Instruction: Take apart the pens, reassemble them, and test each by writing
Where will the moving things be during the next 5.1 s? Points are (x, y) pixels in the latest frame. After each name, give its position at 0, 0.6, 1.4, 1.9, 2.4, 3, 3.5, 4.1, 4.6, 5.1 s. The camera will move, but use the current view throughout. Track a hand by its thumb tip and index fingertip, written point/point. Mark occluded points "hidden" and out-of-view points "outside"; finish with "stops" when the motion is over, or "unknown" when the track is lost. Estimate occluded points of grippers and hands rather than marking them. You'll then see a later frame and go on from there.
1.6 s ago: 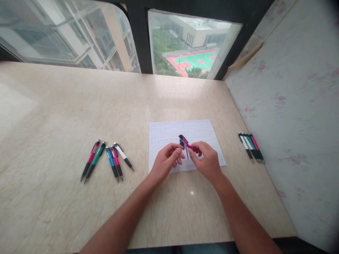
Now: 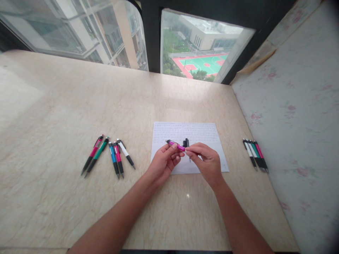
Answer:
purple pen barrel: (176, 145) (177, 146) (167, 140) (167, 140) (162, 137) (173, 143) (168, 141) stops
thin ink refill: (189, 150) (189, 150) (195, 145) (196, 144) (187, 145) (188, 147) (182, 142) stops
left hand: (178, 145)/(179, 148) (178, 145)/(180, 148) (168, 139)/(170, 141) (169, 139)/(169, 142) (164, 137)/(164, 138) (176, 143)/(176, 143) (169, 140)/(170, 141) stops
right hand: (188, 152)/(185, 151) (192, 148)/(190, 148) (201, 151)/(201, 155) (201, 150)/(201, 153) (195, 149)/(193, 149) (193, 149)/(195, 141) (192, 150)/(188, 144) (198, 146)/(198, 146) (200, 147)/(201, 148) (200, 149)/(201, 150)

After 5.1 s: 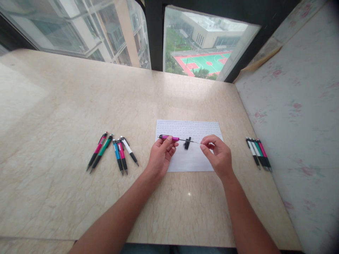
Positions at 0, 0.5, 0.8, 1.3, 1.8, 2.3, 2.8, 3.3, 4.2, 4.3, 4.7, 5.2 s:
purple pen barrel: (169, 138) (170, 138) (170, 138) (174, 141) (170, 138) (167, 137) (167, 137) (162, 135) (167, 138) (170, 139) stops
thin ink refill: (185, 140) (187, 142) (186, 142) (192, 146) (183, 141) (183, 139) (183, 138) (179, 137) (181, 142) hidden hidden hidden
black inner pen tube: (189, 143) (189, 143) (189, 143) (189, 143) (189, 144) (200, 138) (195, 137) (198, 142) (192, 145) stops
left hand: (172, 137)/(171, 139) (173, 138)/(173, 139) (173, 138)/(173, 139) (179, 141)/(178, 142) (174, 138)/(173, 139) (170, 137)/(170, 138) (169, 136)/(168, 137) (165, 134)/(165, 136) (170, 137)/(170, 139) (174, 139)/(173, 141) (176, 139)/(175, 140) (177, 139)/(175, 140)
right hand: (203, 146)/(204, 147) (204, 147)/(205, 148) (204, 147)/(206, 149) (198, 149)/(198, 150) (187, 150)/(189, 138) (209, 140)/(203, 140) (200, 142)/(197, 142) (204, 145)/(201, 148) (200, 150)/(198, 152) (197, 150)/(196, 152) (197, 150)/(194, 151) (198, 148)/(194, 147)

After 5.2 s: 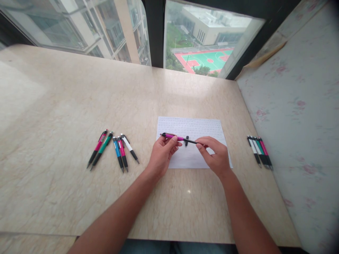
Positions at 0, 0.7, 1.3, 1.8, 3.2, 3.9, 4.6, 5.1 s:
purple pen barrel: (173, 137) (174, 137) (176, 138) (178, 140) (177, 139) (176, 138) (166, 134) (167, 134)
black inner pen tube: (191, 142) (193, 142) (192, 143) (194, 146) (194, 145) (194, 144) (182, 136) (183, 136)
black rubber grip sleeve: (186, 141) (186, 141) (186, 141) (186, 141) (186, 141) (186, 141) (190, 139) (202, 141)
left hand: (178, 137)/(176, 138) (180, 138)/(177, 139) (181, 140)/(179, 139) (183, 142)/(182, 140) (183, 141)/(181, 139) (181, 140)/(179, 138) (171, 134)/(170, 135) (172, 134)/(170, 136)
right hand: (199, 146)/(195, 145) (200, 145)/(198, 145) (198, 145)/(196, 147) (199, 144)/(198, 154) (200, 143)/(197, 154) (211, 137)/(199, 150) (194, 145)/(194, 135) (206, 136)/(203, 137)

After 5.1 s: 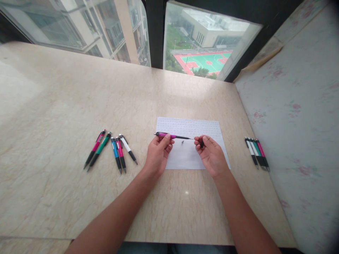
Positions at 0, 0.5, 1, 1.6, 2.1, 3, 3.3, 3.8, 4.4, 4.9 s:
purple pen barrel: (166, 135) (166, 135) (168, 135) (167, 135) (173, 139) (166, 135) (167, 136) (174, 139) (171, 137) (175, 136)
black rubber grip sleeve: (201, 143) (201, 140) (196, 140) (195, 139) (190, 144) (182, 137) (183, 138) (189, 143) (187, 141) (186, 148)
silver pen tip cone: (183, 142) (183, 142) (183, 142) (183, 142) (188, 141) (197, 139) (195, 141) (195, 145) (194, 144) (190, 152)
left hand: (171, 136)/(169, 137) (171, 136)/(169, 136) (173, 136)/(171, 136) (172, 136)/(171, 136) (178, 140)/(176, 139) (172, 136)/(170, 136) (172, 136)/(170, 136) (179, 140)/(176, 138) (176, 138)/(174, 138) (180, 141)/(179, 141)
right hand: (205, 137)/(202, 138) (208, 138)/(205, 137) (200, 141)/(199, 138) (200, 142)/(199, 138) (192, 147)/(191, 142) (200, 141)/(198, 138) (198, 142)/(196, 139) (198, 142)/(194, 145) (195, 145)/(193, 149) (191, 152)/(188, 154)

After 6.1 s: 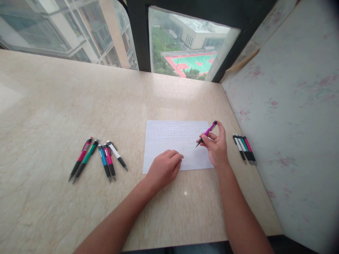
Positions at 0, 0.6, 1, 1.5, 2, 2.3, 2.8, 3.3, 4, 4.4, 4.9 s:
purple pen barrel: (210, 130) (211, 130) (210, 130) (211, 131) (219, 138) (217, 149) (212, 141) stops
right hand: (204, 136)/(218, 123) (203, 136)/(219, 123) (202, 136)/(218, 123) (203, 135)/(219, 123) (203, 134)/(203, 132) (199, 136)/(196, 137) (196, 136)/(197, 143) stops

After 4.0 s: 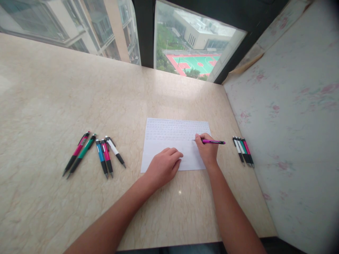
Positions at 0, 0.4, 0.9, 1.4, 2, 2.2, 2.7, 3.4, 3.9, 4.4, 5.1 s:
purple pen barrel: (213, 142) (213, 141) (214, 141) (213, 141) (220, 145) (219, 143) (217, 131) (216, 131) (216, 126) (228, 140) (234, 140)
black rubber grip sleeve: hidden hidden hidden hidden (202, 136) (203, 137) (205, 138) (204, 141) (209, 140) hidden hidden
silver pen tip cone: (194, 140) (193, 140) (195, 140) (194, 140) (198, 134) (200, 129) (200, 142) (198, 147) (206, 146) hidden hidden
right hand: (198, 135)/(198, 142) (198, 135)/(198, 143) (199, 135)/(199, 142) (198, 136)/(198, 143) (206, 133)/(201, 137) (207, 134)/(203, 131) (211, 132)/(222, 125) (210, 133)/(219, 124) (214, 131)/(211, 132) (230, 146)/(230, 145) (237, 148)/(236, 148)

